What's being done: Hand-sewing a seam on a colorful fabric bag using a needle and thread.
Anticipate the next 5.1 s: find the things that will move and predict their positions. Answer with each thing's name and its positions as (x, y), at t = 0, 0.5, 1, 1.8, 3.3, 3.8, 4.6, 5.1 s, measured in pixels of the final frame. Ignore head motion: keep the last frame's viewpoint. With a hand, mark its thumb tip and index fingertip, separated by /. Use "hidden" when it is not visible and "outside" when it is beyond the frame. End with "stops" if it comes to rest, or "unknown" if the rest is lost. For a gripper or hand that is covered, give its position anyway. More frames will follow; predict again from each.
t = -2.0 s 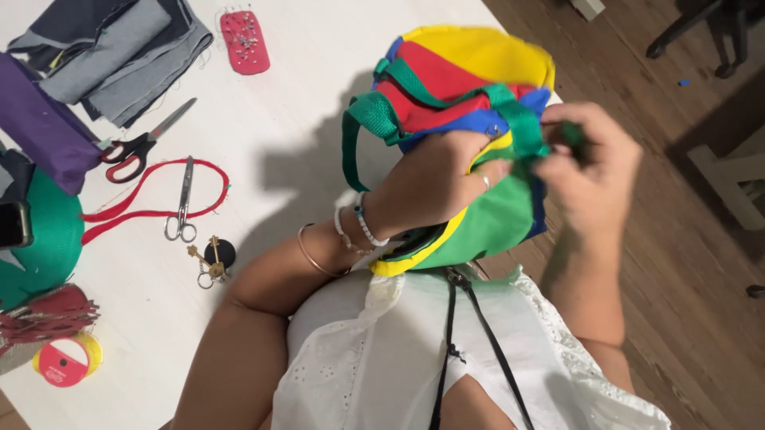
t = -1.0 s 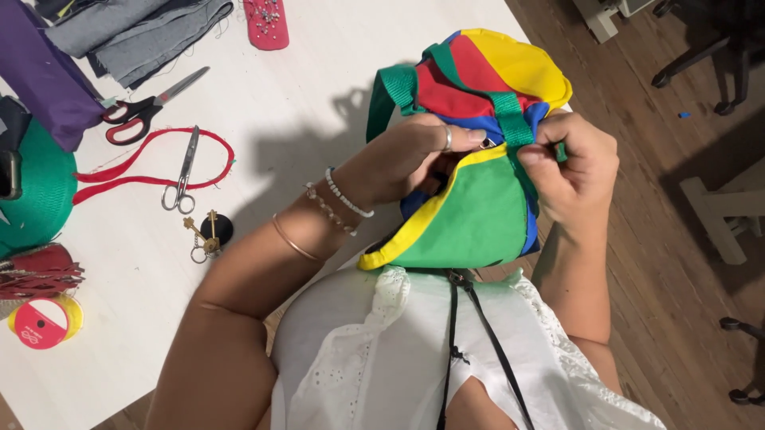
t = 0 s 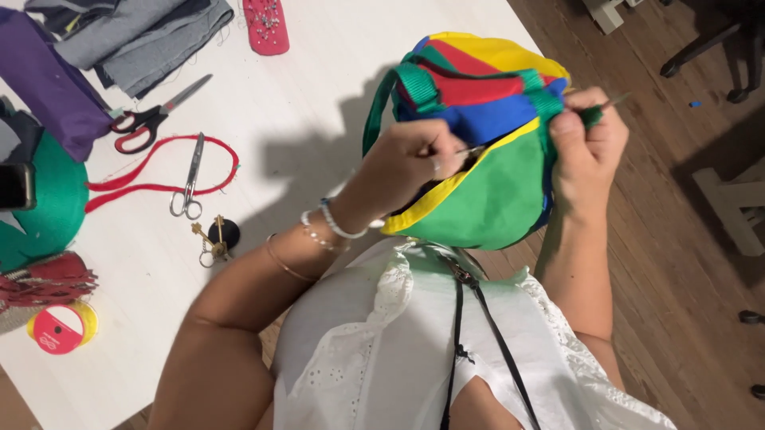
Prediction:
multicolored fabric bag with green straps: (472, 137) (466, 140) (452, 123) (447, 122) (434, 124) stops
small green-handled metal seam tool: (594, 112) (558, 111) (542, 167) (541, 143) (532, 143) (543, 137) (533, 146) (543, 142)
left hand: (460, 158)/(456, 166) (519, 129)/(520, 94) (513, 123)/(513, 112) (522, 143)/(512, 167) (514, 190)/(521, 150) (515, 187)/(527, 153) (534, 179)/(540, 152) (535, 157)/(551, 136)
right hand: (562, 109)/(560, 115) (529, 112)/(531, 122) (546, 180)/(554, 175) (563, 158)/(558, 151) (559, 150)/(544, 151) (566, 153)/(554, 144) (555, 161)/(546, 161) (564, 156)/(556, 149)

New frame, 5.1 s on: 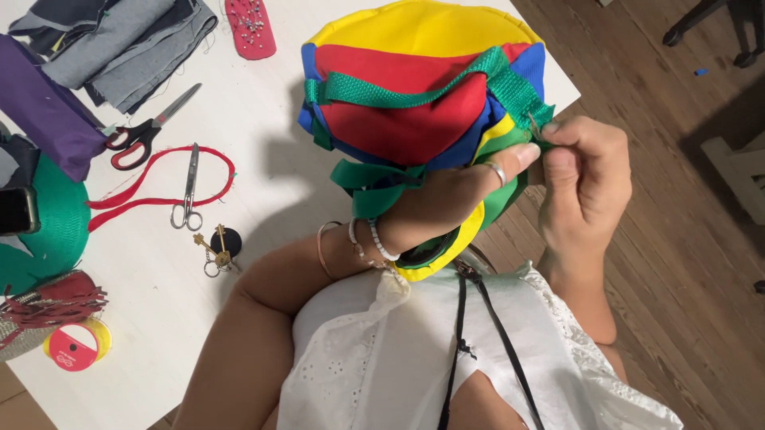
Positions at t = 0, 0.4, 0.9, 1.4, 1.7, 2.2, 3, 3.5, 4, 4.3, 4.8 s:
multicolored fabric bag with green straps: (424, 122) (426, 123) (428, 127) (423, 128) (428, 123) (432, 125) (432, 127) (436, 122) (440, 123) (444, 119) (440, 131)
small green-handled metal seam tool: (538, 135) (539, 143) (534, 150) (540, 146) (540, 145) (533, 148) (547, 139) (547, 152) (543, 157) (540, 161) (588, 175)
left hand: (530, 151)/(547, 127) (503, 158)/(531, 136) (517, 161)/(534, 130) (525, 157)/(530, 133) (514, 161)/(538, 142) (496, 176)/(526, 147) (537, 160)/(523, 164) (522, 163)/(542, 141) (530, 153)/(540, 148) (463, 117)/(483, 149) (529, 174)/(537, 121)
right hand: (560, 148)/(552, 141) (553, 159)/(554, 153) (561, 156)/(550, 160) (562, 153)/(551, 151) (557, 153)/(551, 146) (552, 159)/(548, 160) (572, 149)/(563, 146) (566, 158)/(562, 165) (562, 161)/(555, 172) (554, 163)/(554, 175) (555, 193)/(583, 163)

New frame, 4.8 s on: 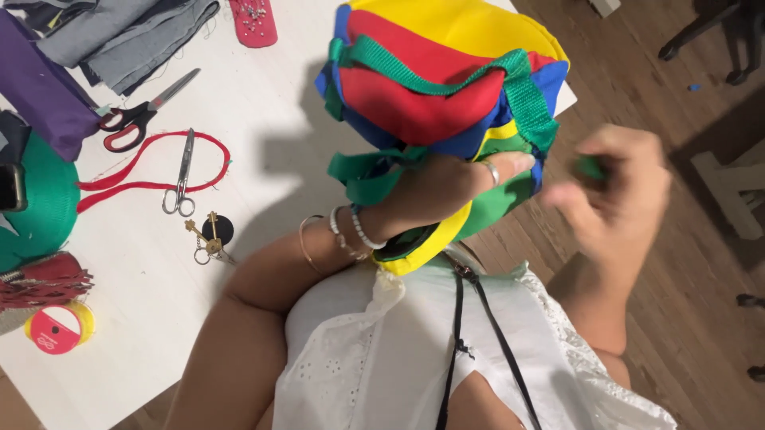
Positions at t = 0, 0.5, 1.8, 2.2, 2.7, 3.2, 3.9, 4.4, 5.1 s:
multicolored fabric bag with green straps: (442, 119) (394, 146) (297, 203) (284, 226) (311, 211) (303, 211) (304, 209) (313, 230) (317, 239)
small green-handled metal seam tool: (586, 167) (541, 184) (393, 209) (405, 210) hidden hidden (411, 313) (415, 214) (411, 278)
left hand: (528, 166)/(538, 114) (489, 168)/(494, 134) (342, 224)/(367, 190) (345, 267)/(358, 231) (353, 251)/(367, 187) (348, 237)/(352, 171) (340, 233)/(319, 240) (360, 277)/(361, 249) (366, 258)/(367, 213)
right hand: (553, 183)/(581, 156) (494, 161)/(497, 134) (362, 191)/(359, 200) (356, 212)/(374, 205) (393, 303)/(405, 279) (393, 297)/(400, 276) (366, 316)/(383, 303) (374, 213)/(376, 206) (437, 255)/(413, 246)

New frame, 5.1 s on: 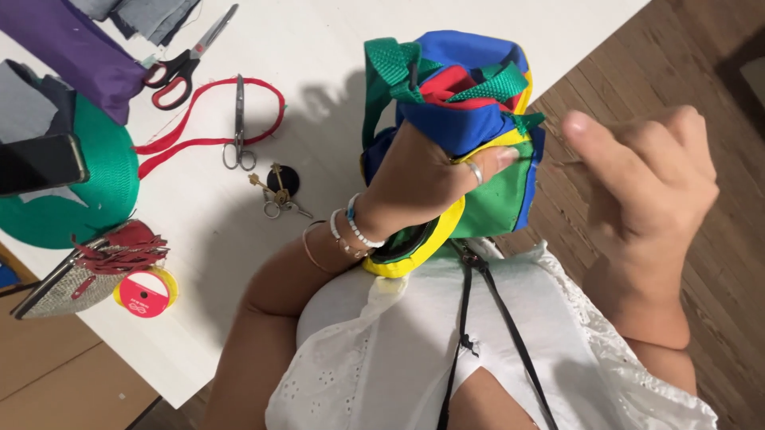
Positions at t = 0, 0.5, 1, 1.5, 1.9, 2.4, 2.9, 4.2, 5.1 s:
multicolored fabric bag with green straps: (454, 141) (447, 142) (449, 144) (458, 156) (455, 158) (455, 161) (441, 143) (440, 139) (425, 128)
small green-handled metal seam tool: (571, 164) (558, 142) (552, 142) hidden hidden hidden (615, 152) (634, 115) (546, 139)
left hand: (517, 151)/(513, 101) (517, 154)/(516, 95) (516, 155)/(518, 110) (525, 172)/(541, 115) (525, 175)/(503, 162) (523, 166)/(536, 140) (511, 170)/(515, 124) (510, 178)/(514, 137) (522, 150)/(513, 112)
right hand: (602, 133)/(578, 124) (579, 134)/(570, 128) (574, 127)/(564, 127) (548, 145)/(551, 140) (546, 163)/(546, 145) (550, 166)/(571, 154) (577, 143)/(579, 113) (593, 83)/(625, 99) (562, 134)/(573, 146)

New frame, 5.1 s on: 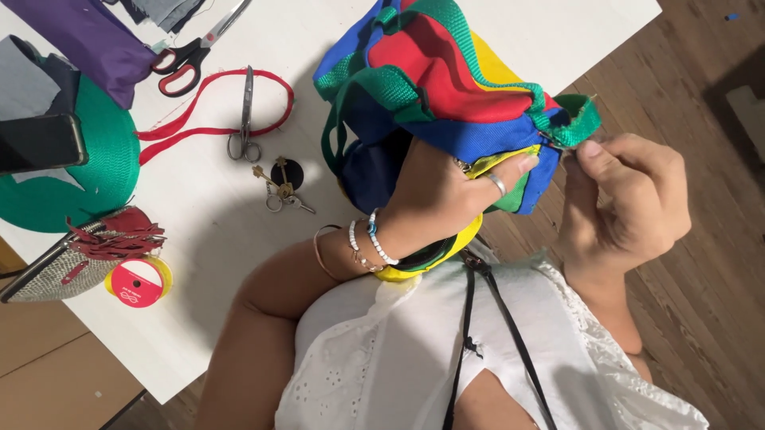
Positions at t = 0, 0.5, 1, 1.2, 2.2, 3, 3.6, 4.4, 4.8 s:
small green-handled metal seam tool: (559, 147) (560, 150) (556, 143) (557, 147) (575, 177) (562, 151) (552, 131) (551, 141) (551, 141)
left hand: (537, 156)/(531, 119) (541, 157)/(534, 130) (532, 151)/(528, 137) (537, 160)/(529, 145) (529, 155)/(523, 135) (520, 140)/(512, 144) (536, 148)/(528, 136) (536, 148)/(521, 153) (539, 147)/(535, 143)
right hand: (576, 143)/(587, 155) (574, 141)/(585, 158) (554, 157)/(582, 152) (552, 162)/(584, 155) (539, 180)/(554, 167) (633, 128)/(629, 134) (578, 132)/(574, 133) (568, 138)/(570, 154) (565, 143)/(570, 156)

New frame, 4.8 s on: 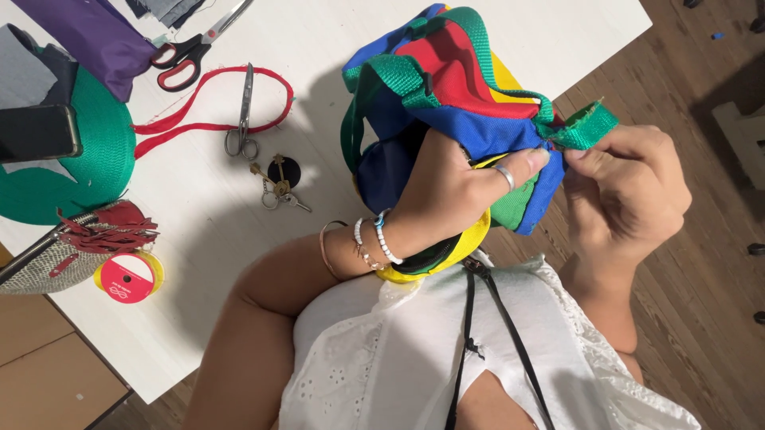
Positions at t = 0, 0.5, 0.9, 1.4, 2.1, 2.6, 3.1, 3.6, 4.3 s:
multicolored fabric bag with green straps: (454, 131) (458, 129) (460, 131) (450, 136) (461, 140) (468, 143) (462, 135) (459, 132) (454, 134)
small green-handled metal seam tool: (556, 147) (559, 149) (562, 150) (559, 151) (597, 133) (628, 119) (694, 153) (555, 135) (551, 133)
left hand: (547, 152)/(542, 148) (548, 152)/(547, 138) (553, 153)/(545, 146) (550, 161)/(529, 161) (540, 169)/(531, 164) (541, 175)/(541, 147) (531, 149)/(512, 159) (537, 146)/(505, 161) (541, 149)/(527, 134)
right hand: (570, 149)/(575, 162) (574, 145)/(580, 163) (581, 149)/(583, 162) (567, 167)/(574, 150) (640, 101)/(622, 123) (590, 110)/(589, 122) (660, 146)/(673, 124) (599, 137)/(578, 132) (570, 142)/(574, 135)

